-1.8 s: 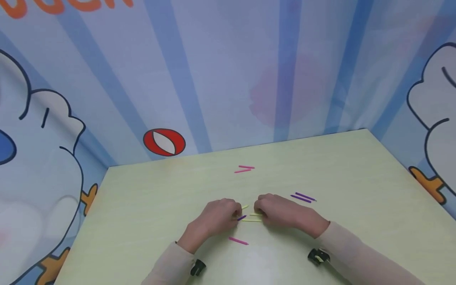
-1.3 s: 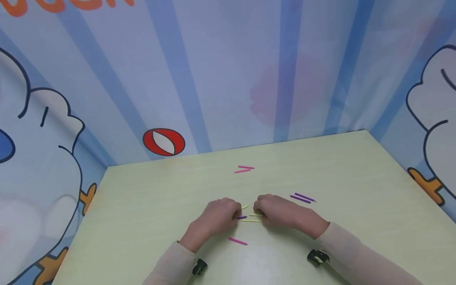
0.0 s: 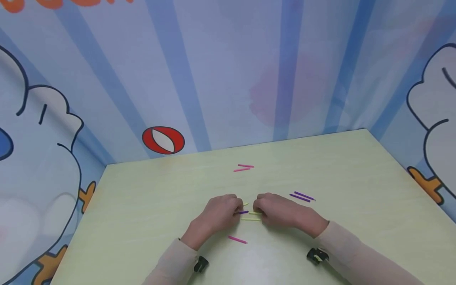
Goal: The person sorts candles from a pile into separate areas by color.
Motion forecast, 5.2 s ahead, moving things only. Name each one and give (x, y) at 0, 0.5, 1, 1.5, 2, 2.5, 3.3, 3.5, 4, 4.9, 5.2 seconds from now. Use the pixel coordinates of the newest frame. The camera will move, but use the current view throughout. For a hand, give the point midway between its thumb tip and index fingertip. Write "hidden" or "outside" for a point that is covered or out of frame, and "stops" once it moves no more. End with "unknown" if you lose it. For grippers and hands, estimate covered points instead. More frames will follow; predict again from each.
pink candle: (238, 239) (238, 239) (238, 239) (241, 248) (240, 236) (240, 230) (236, 202) (236, 194) (238, 182) (244, 174) (244, 174)
left hand: (238, 207) (239, 216) (237, 223) (239, 230) (237, 229) (237, 223) (236, 199) (236, 191) (238, 180) (243, 173) (242, 172)

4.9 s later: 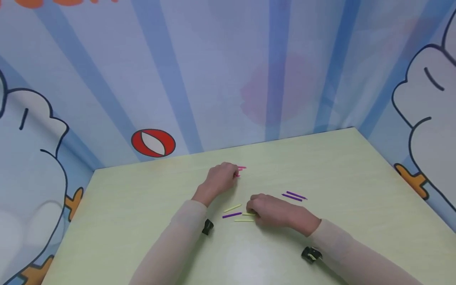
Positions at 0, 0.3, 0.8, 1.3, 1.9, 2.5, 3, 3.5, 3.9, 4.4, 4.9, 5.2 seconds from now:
left hand: (235, 174) (234, 173) (236, 171) (235, 172) (235, 173) (229, 177) (231, 193) (228, 202) (227, 204) (227, 204) stops
right hand: (252, 210) (252, 210) (252, 210) (251, 210) (251, 210) (249, 210) (250, 210) (250, 210) (250, 210) (245, 208) (236, 206) (233, 208)

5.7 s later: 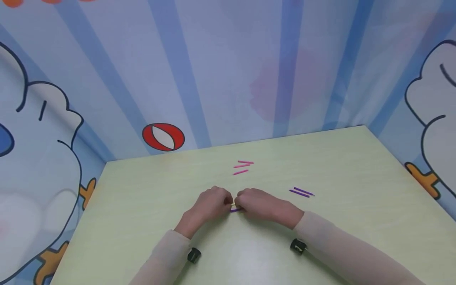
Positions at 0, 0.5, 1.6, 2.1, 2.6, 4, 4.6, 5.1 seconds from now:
purple candle: (236, 210) (242, 202) (277, 186) (295, 180) (305, 183) (303, 189) stops
right hand: (241, 204) (244, 195) (275, 182) (291, 178) (300, 181) (300, 184) (294, 180) (281, 180)

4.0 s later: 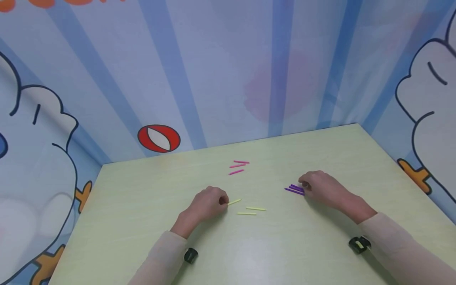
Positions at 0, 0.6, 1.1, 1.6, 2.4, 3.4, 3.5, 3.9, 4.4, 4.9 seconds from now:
yellow candle: (234, 202) (233, 202) (233, 202) (232, 203) (232, 203) (230, 202) (229, 202) (222, 201) (213, 199) (200, 201)
left hand: (227, 200) (228, 200) (228, 200) (227, 199) (227, 199) (225, 200) (224, 200) (218, 200) (212, 198) (201, 199)
right hand: (296, 183) (289, 179) (276, 179) (262, 187) (252, 200) (255, 205) stops

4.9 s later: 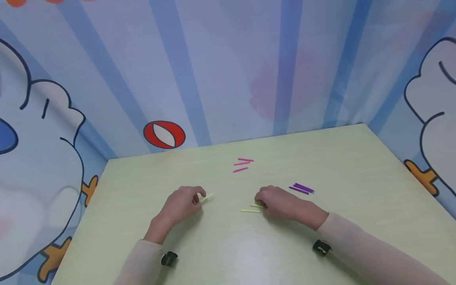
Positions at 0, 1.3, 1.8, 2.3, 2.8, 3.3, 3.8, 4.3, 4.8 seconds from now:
yellow candle: (206, 197) (189, 208) stops
left hand: (205, 196) (191, 205) (190, 206) (194, 198) (221, 193) (238, 199) (247, 205) stops

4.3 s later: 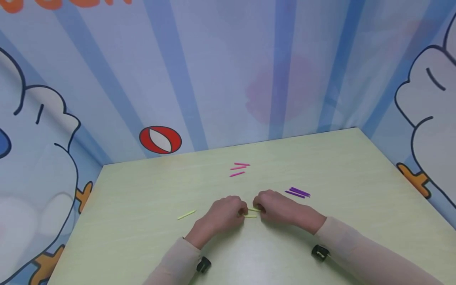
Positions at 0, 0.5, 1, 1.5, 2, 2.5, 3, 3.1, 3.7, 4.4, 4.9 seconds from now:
yellow candle: (249, 216) (249, 216) (245, 215) (241, 211) (234, 208) (222, 207) (206, 207) (204, 207) (191, 209) (184, 210) (185, 211)
left hand: (242, 210) (241, 210) (239, 208) (235, 206) (230, 205) (219, 204) (206, 205) (204, 205) (192, 206) (186, 208) (186, 208)

